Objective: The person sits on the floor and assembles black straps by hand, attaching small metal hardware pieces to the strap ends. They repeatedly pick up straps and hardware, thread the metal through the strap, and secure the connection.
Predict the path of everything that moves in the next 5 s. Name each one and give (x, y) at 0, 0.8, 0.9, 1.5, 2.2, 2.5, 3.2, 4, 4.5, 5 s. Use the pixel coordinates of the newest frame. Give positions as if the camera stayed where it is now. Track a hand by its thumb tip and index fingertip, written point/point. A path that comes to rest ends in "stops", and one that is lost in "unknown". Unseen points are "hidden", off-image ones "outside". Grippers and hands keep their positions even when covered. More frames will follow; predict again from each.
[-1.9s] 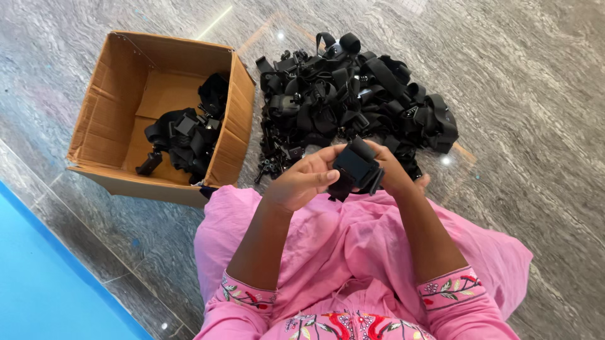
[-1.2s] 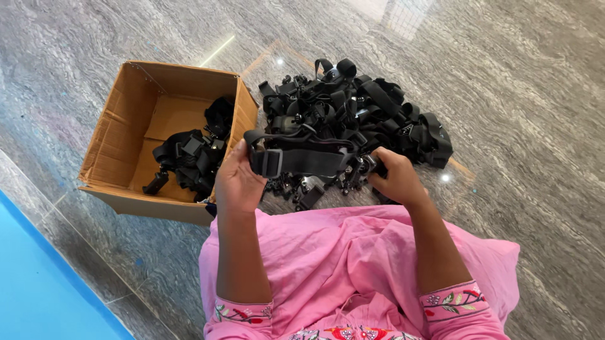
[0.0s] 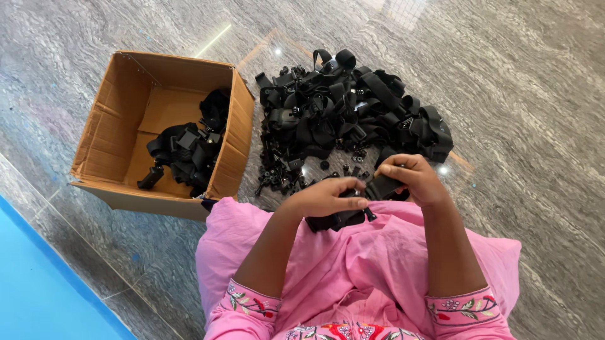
black head strap with phone clamp: (352, 206) (348, 200) (348, 200) (359, 187) (355, 169) (356, 170) (370, 187) (186, 148) (188, 153) (188, 153)
bundled black strap with mount: (394, 178) (394, 178) (394, 178) (394, 178) (394, 178) (394, 178) (394, 178) (394, 178) (394, 178) (368, 174)
left hand: (366, 202)/(367, 194) (350, 184)/(360, 169) (350, 183)/(360, 171) (362, 175)/(360, 181) (348, 160)/(349, 160) (363, 173)/(360, 158) (373, 199)/(368, 177) (174, 140)/(160, 133) (290, 131)/(293, 124) (331, 152)/(325, 140)
right hand: (386, 167)/(380, 172) (381, 165)/(380, 166) (381, 163)/(380, 163) (384, 145)/(387, 138) (365, 161)/(367, 170) (377, 154)/(372, 170) (385, 150)/(384, 161) (379, 151)/(380, 162) (409, 141)/(415, 146) (365, 163)/(360, 157)

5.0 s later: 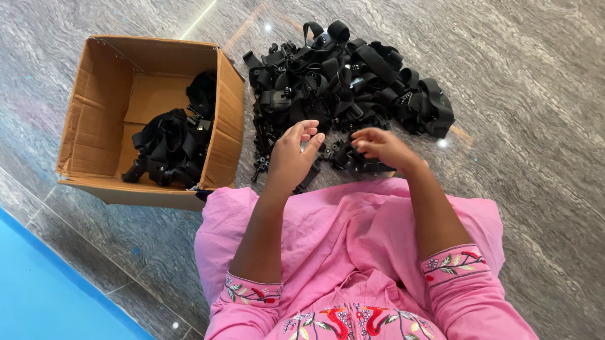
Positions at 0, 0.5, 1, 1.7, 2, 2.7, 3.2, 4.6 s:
black head strap with buckles: (432, 108) (432, 108) (429, 106) (370, 141) (363, 149) (354, 135) (327, 158) (339, 138)
left hand: (322, 136)/(315, 123) (326, 143)/(317, 127) (329, 153)/(320, 134) (342, 162)/(334, 135) (348, 161)/(326, 122) (325, 146)/(324, 124) (306, 152)/(321, 123) (269, 116)/(280, 110)
right hand: (360, 144)/(354, 138) (450, 112)/(461, 105) (414, 134)/(425, 126) (404, 133)/(407, 130) (409, 138)/(400, 125) (395, 117)/(408, 100) (367, 129)/(348, 113) (414, 118)/(426, 102)

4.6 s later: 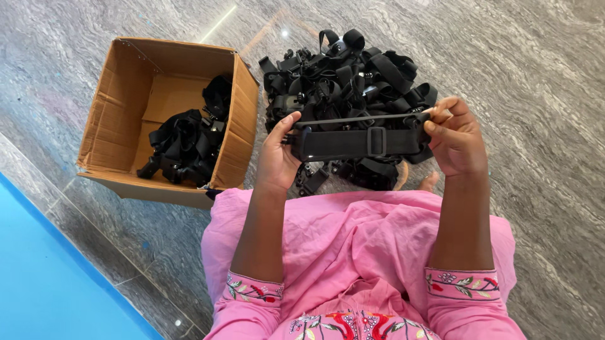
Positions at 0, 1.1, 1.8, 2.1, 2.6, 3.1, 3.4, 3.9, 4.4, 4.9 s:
black head strap with buckles: (359, 140) (353, 137) (369, 154) (366, 164) (373, 148) (370, 151) (371, 151) (361, 161) (366, 153) (367, 137)
left hand: (287, 119)/(298, 114) (284, 121)/(296, 116) (351, 154)/(355, 130) (354, 175)/(356, 155) (362, 172)/(348, 146) (349, 156)/(344, 150) (352, 158)/(349, 150) (341, 144)/(345, 151) (349, 147)/(349, 148) (343, 143)/(357, 156)
right hand: (430, 128)/(442, 113) (421, 135)/(401, 118) (387, 156)/(374, 130) (380, 164)/(371, 140) (381, 146)/(381, 119) (381, 147)/(380, 121) (380, 147)/(378, 123) (375, 151)/(368, 131) (376, 146)/(370, 127) (368, 143)/(375, 116)

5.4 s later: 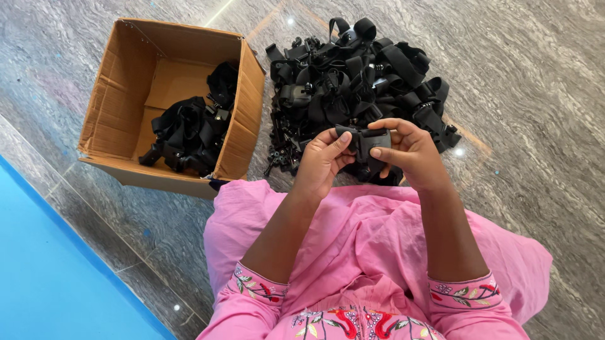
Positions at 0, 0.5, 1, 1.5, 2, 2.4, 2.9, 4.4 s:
left hand: (345, 133)/(349, 134) (348, 137)/(352, 142) (350, 139)/(352, 144) (348, 140)/(344, 152) (347, 139)/(348, 151) (347, 136)/(347, 136) (349, 145)/(348, 148) (346, 135)/(351, 135)
right hand: (374, 152)/(371, 126) (378, 152)/(375, 126) (377, 149)/(376, 124) (377, 149)/(377, 124) (377, 149)/(376, 125) (369, 151)/(377, 127) (375, 151)/(378, 126) (359, 165)/(372, 144)

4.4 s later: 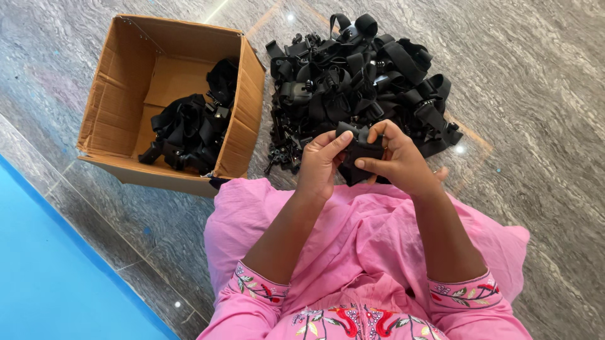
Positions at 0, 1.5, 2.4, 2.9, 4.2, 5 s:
black head strap with buckles: (358, 153) (370, 143) (372, 140) (371, 149) (368, 167) (371, 158)
left hand: (346, 133)/(351, 133) (344, 133)/(351, 135) (345, 134)/(351, 135) (346, 133)/(352, 139) (355, 146)/(349, 149) (353, 145)/(353, 141)
right hand: (359, 163)/(372, 142) (368, 147)/(373, 123) (373, 139)/(375, 118) (380, 139)/(372, 125) (380, 145)/(373, 136) (383, 141)/(378, 132)

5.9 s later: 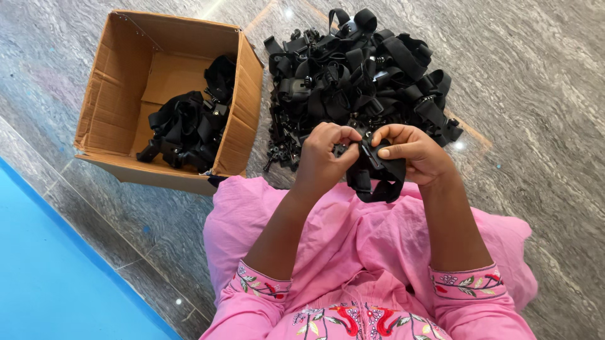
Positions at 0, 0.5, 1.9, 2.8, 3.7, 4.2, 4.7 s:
black head strap with buckles: (376, 165) (384, 148) (375, 158) (369, 164) (367, 161) (368, 158) (366, 164)
left hand: (354, 145)/(354, 137) (368, 157)/(363, 155) (362, 152)/(363, 154) (363, 160)/(356, 160) (355, 148)/(362, 147) (358, 159)/(364, 152) (346, 151)/(357, 148)
right hand: (383, 152)/(377, 141) (388, 132)/(385, 122) (381, 148)/(381, 129) (380, 142)/(379, 130) (382, 143)/(376, 135) (380, 148)/(375, 133) (379, 157)/(375, 140)

